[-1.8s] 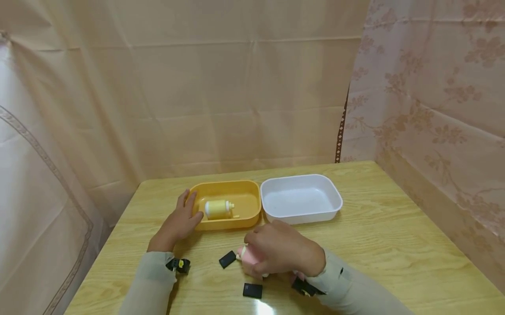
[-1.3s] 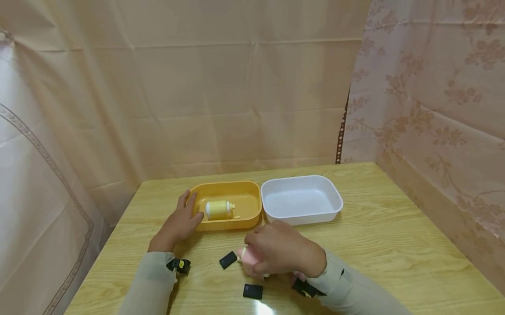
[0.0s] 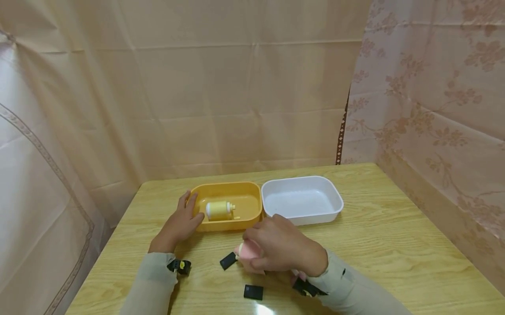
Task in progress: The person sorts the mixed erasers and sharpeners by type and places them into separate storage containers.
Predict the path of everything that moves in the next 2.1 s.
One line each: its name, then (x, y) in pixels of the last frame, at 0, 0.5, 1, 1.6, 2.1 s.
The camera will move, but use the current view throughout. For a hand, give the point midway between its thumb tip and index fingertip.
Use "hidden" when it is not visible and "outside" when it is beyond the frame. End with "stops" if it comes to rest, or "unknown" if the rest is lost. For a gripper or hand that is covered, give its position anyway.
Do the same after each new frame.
pink and cream pencil sharpener: (254, 256) (252, 249) (249, 241) (247, 229) (246, 219)
right hand: (249, 253) (247, 246) (245, 238) (243, 227) (242, 219)

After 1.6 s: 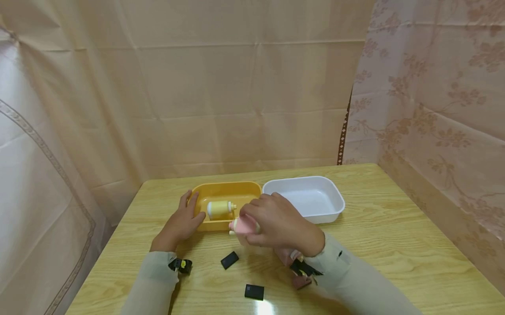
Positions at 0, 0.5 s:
pink and cream pencil sharpener: (249, 229) (247, 219)

